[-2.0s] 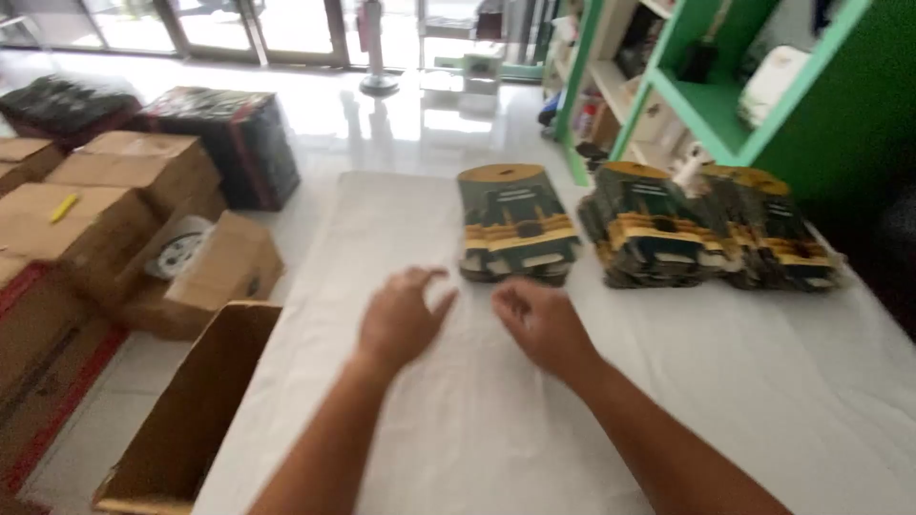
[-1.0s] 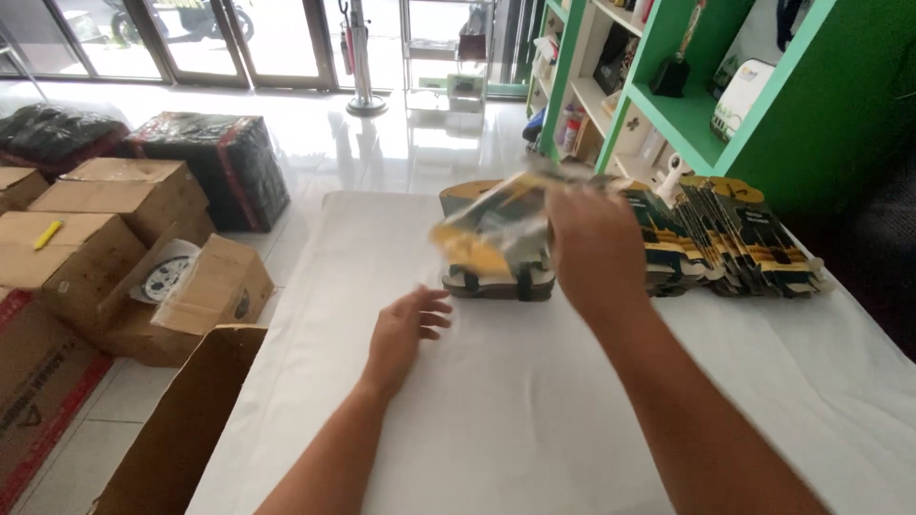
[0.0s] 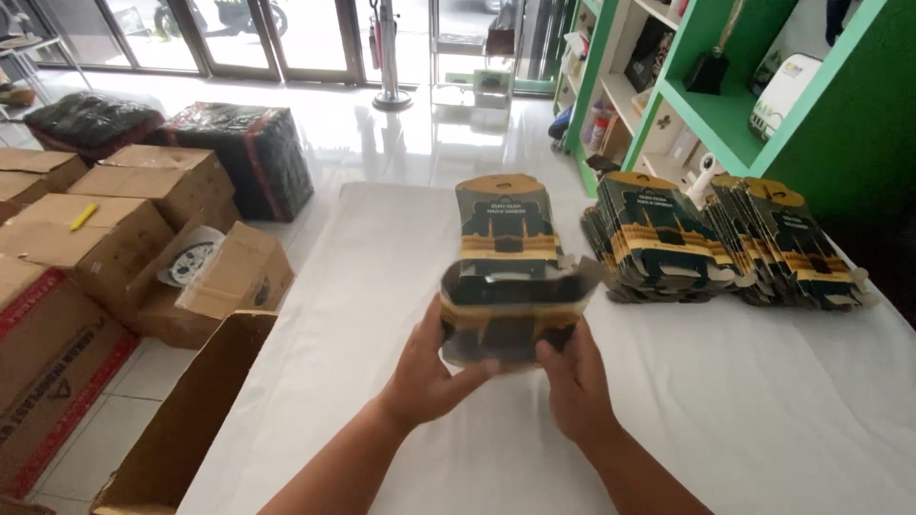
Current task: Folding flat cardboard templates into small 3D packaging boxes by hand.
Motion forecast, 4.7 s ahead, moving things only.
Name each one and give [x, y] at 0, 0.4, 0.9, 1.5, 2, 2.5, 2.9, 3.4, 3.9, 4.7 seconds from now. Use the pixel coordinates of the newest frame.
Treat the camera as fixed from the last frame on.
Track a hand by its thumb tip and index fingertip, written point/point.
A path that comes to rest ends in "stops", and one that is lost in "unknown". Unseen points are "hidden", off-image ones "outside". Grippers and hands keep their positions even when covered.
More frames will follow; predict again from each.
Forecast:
green and gold cardboard gift box: [511, 315] [504, 325] [505, 338] [506, 349] [505, 349] [510, 344] [516, 343] [503, 346] [535, 338] [518, 335]
left hand: [501, 362]/[486, 294] [515, 366]/[478, 289] [491, 366]/[472, 329] [470, 343]/[474, 329] [509, 386]/[507, 354] [497, 374]/[481, 311] [503, 374]/[501, 362] [469, 363]/[428, 269] [511, 381]/[520, 351] [521, 381]/[480, 370]
right hand: [543, 343]/[538, 306] [526, 352]/[587, 280] [532, 359]/[532, 333] [553, 358]/[539, 337] [507, 398]/[539, 355] [510, 373]/[517, 349] [506, 380]/[507, 365] [513, 380]/[552, 356] [553, 344]/[546, 330] [531, 381]/[559, 360]

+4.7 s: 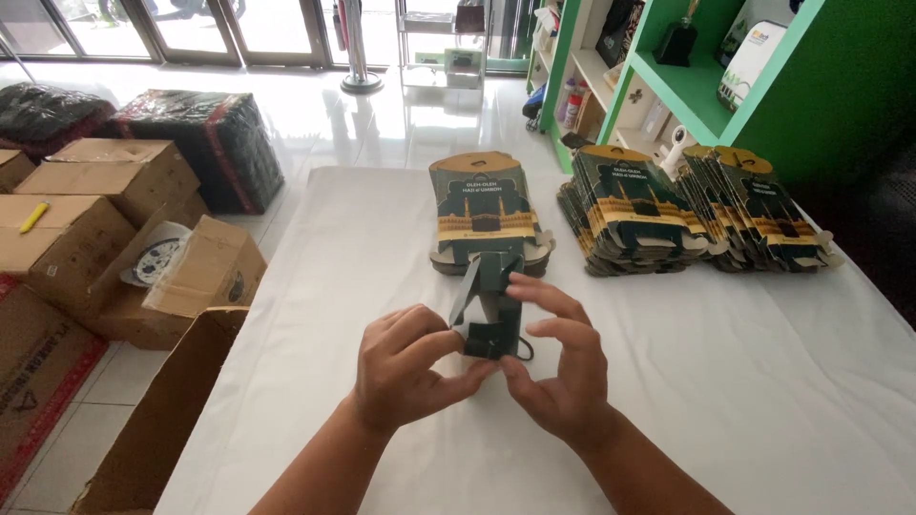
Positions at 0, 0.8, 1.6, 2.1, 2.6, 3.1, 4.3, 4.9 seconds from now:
green and gold cardboard gift box: [490, 309] [486, 307] [507, 311] [503, 318] [506, 317] [506, 318] [482, 310] [467, 303]
left hand: [497, 356]/[455, 349] [494, 367]/[465, 334] [482, 333]/[490, 311] [488, 349]/[465, 340] [486, 346]/[463, 337] [488, 345]/[465, 338] [498, 342]/[494, 317] [490, 354]/[472, 291]
right hand: [507, 356]/[533, 332] [504, 360]/[492, 337] [502, 330]/[512, 315] [500, 319]/[504, 317] [498, 333]/[508, 319] [495, 336]/[514, 333] [503, 323]/[498, 295] [502, 326]/[501, 297]

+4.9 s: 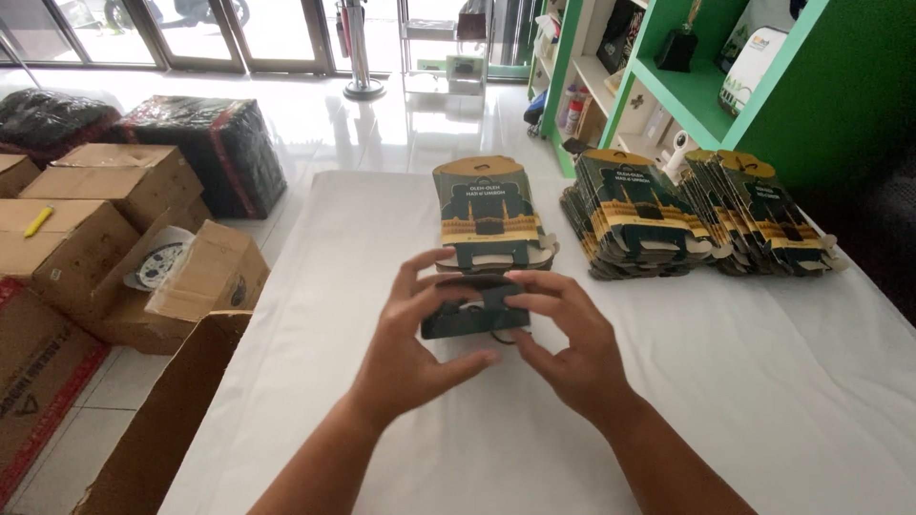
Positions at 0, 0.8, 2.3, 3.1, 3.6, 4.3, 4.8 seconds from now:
green and gold cardboard gift box: [474, 308] [479, 307] [501, 342] [501, 324] [501, 322] [493, 258] [472, 308]
left hand: [498, 359]/[480, 296] [451, 307]/[446, 268] [517, 405]/[490, 339] [495, 366]/[468, 315] [502, 378]/[477, 320] [464, 299]/[420, 265] [518, 376]/[443, 245]
right hand: [509, 331]/[508, 301] [484, 365]/[504, 309] [506, 342]/[514, 289] [511, 370]/[527, 295] [509, 370]/[534, 324] [556, 288]/[587, 254] [534, 306]/[519, 284]

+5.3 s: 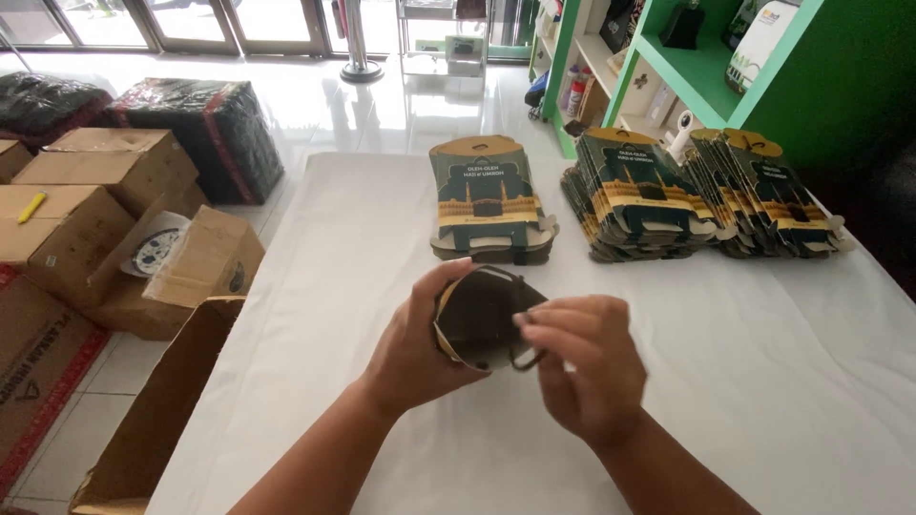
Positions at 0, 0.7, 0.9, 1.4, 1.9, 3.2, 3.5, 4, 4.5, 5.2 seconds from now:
green and gold cardboard gift box: [484, 318] [477, 305] [475, 302] [477, 303] [477, 306] [478, 323] [483, 320] [371, 311] [133, 374] hidden
left hand: [499, 360]/[464, 267] [459, 307]/[455, 243] [443, 290]/[437, 243] [466, 313]/[453, 283] [459, 314]/[449, 290] [499, 347]/[456, 337] [489, 347]/[453, 328] [351, 364]/[346, 318] [81, 354]/[33, 365] [450, 308]/[444, 283]
right hand: [542, 347]/[528, 339] [522, 306]/[520, 283] [512, 308]/[511, 274] [515, 306]/[516, 268] [509, 313]/[520, 265] [545, 299]/[503, 295] [540, 300]/[519, 281] [467, 383]/[461, 326] [471, 368]/[461, 339] [474, 273]/[479, 264]

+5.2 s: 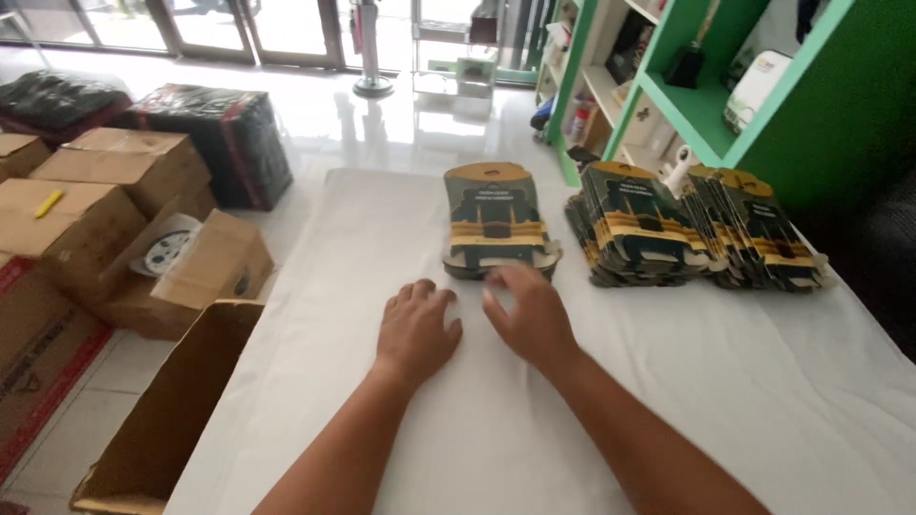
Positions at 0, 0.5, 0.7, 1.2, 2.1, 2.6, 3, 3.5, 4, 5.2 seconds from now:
green and gold cardboard gift box: [495, 217] [495, 221] [491, 214] [520, 230] [512, 304] [522, 314] [510, 329] [504, 329] [498, 324] [510, 318]
left hand: [458, 322]/[453, 298] [455, 324]/[451, 299] [456, 324]/[450, 298] [425, 289]/[433, 269] [519, 355]/[487, 276] [526, 361]/[495, 272] [496, 368]/[483, 322] [472, 325]/[475, 318] [483, 332]/[496, 312] [496, 347]/[491, 336]
right hand: [484, 291]/[488, 282] [449, 225]/[480, 205] [472, 220]/[496, 209] [564, 224]/[557, 228] [560, 315]/[537, 288] [542, 333]/[608, 279] [534, 344]/[534, 314] [536, 340]/[531, 324] [512, 370]/[535, 333] [491, 381]/[524, 337]

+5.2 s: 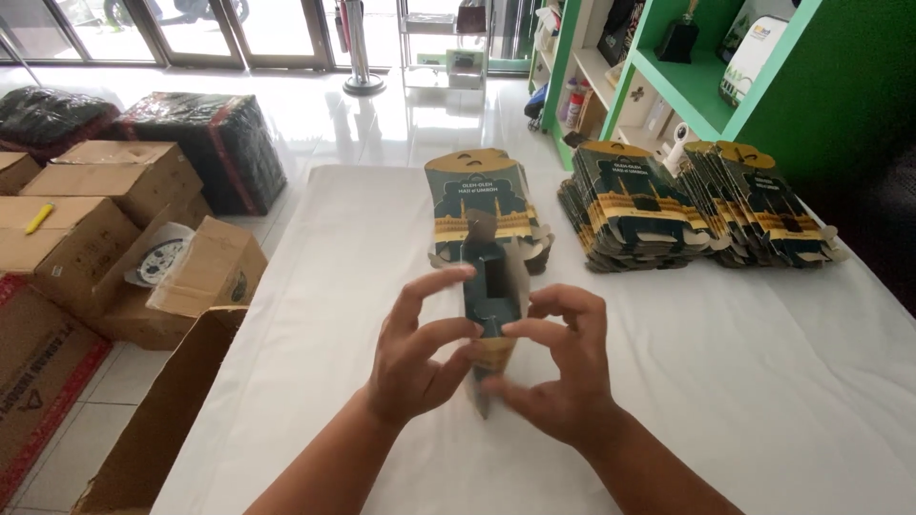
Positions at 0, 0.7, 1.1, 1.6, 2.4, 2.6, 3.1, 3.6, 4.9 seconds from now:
green and gold cardboard gift box: [494, 310] [509, 306] [487, 303] [487, 301] [488, 298] [488, 293] [506, 321] [510, 319] [493, 314]
left hand: [479, 342]/[473, 330] [501, 358]/[484, 307] [478, 348]/[477, 309] [493, 343]/[461, 338] [493, 346]/[472, 336] [482, 327]/[454, 300] [483, 341]/[479, 322] [486, 348]/[459, 340] [502, 342]/[503, 319]
right hand: [477, 378]/[510, 330] [519, 325]/[513, 310] [503, 376]/[498, 331] [508, 349]/[519, 324] [506, 345]/[490, 334] [490, 382]/[472, 333] [503, 337]/[503, 317] [503, 320]/[512, 330] [511, 326]/[508, 306]

